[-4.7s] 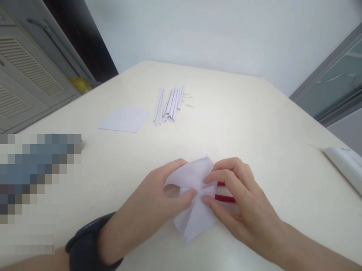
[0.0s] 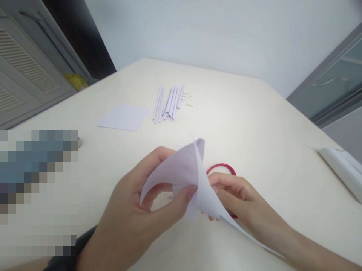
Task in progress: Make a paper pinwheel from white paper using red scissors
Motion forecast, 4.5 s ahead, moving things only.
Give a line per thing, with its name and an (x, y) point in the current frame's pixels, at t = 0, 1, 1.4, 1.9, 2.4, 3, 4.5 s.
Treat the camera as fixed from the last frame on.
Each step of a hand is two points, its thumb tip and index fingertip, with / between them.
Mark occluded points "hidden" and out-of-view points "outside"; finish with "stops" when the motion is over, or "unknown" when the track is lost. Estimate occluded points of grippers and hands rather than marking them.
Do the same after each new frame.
white paper pinwheel: (194, 179) (183, 168) (185, 175) (181, 167) (181, 163) (184, 166) (185, 169)
left hand: (197, 187)/(194, 177) (191, 164)/(190, 160) (194, 169)/(188, 164) (191, 165)/(187, 163) (183, 156)/(183, 144) (189, 159)/(190, 154) (191, 164)/(195, 152)
right hand: (205, 188)/(199, 201) (203, 188)/(210, 193) (206, 196)/(213, 191) (208, 191)/(227, 193) (212, 204)/(198, 213) (210, 199)/(195, 201) (209, 200)/(200, 201)

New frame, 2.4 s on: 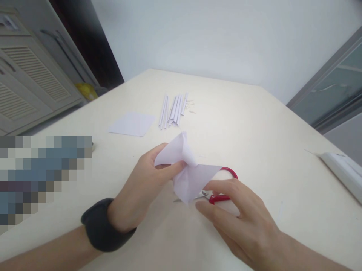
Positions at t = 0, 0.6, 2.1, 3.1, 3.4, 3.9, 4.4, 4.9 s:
white paper pinwheel: (187, 166) (190, 169) (191, 171) (194, 172) (193, 171) (196, 176) (196, 177) (199, 180)
left hand: (189, 159)/(189, 148) (195, 162)/(195, 157) (197, 167)/(200, 155) (198, 166)/(200, 161) (196, 167)/(198, 155) (197, 166)/(194, 163) (197, 169)/(197, 166) (199, 171)/(197, 163)
right hand: (217, 205)/(204, 212) (215, 200)/(201, 201) (214, 201)/(205, 202) (220, 208)/(208, 220) (217, 219)/(202, 221) (218, 216)/(203, 224) (210, 223)/(203, 231) (220, 217)/(204, 227)

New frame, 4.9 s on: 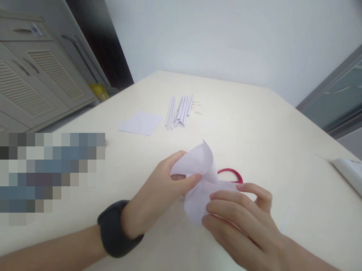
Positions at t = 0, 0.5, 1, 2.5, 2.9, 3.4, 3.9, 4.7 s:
white paper pinwheel: (204, 179) (204, 177) (206, 179) (207, 182) (207, 182) (209, 186) (214, 201) (212, 198)
left hand: (204, 171)/(202, 163) (204, 178)/(203, 172) (205, 182)/(205, 175) (211, 187)/(211, 182) (208, 191)/(210, 172) (203, 192)/(209, 176) (200, 202)/(211, 190) (203, 199)/(211, 187)
right hand: (224, 216)/(208, 225) (220, 200)/(212, 210) (221, 191)/(215, 198) (218, 191)/(221, 201) (218, 193)/(223, 202) (222, 185)/(223, 181) (223, 179)/(228, 184) (233, 175)/(232, 182)

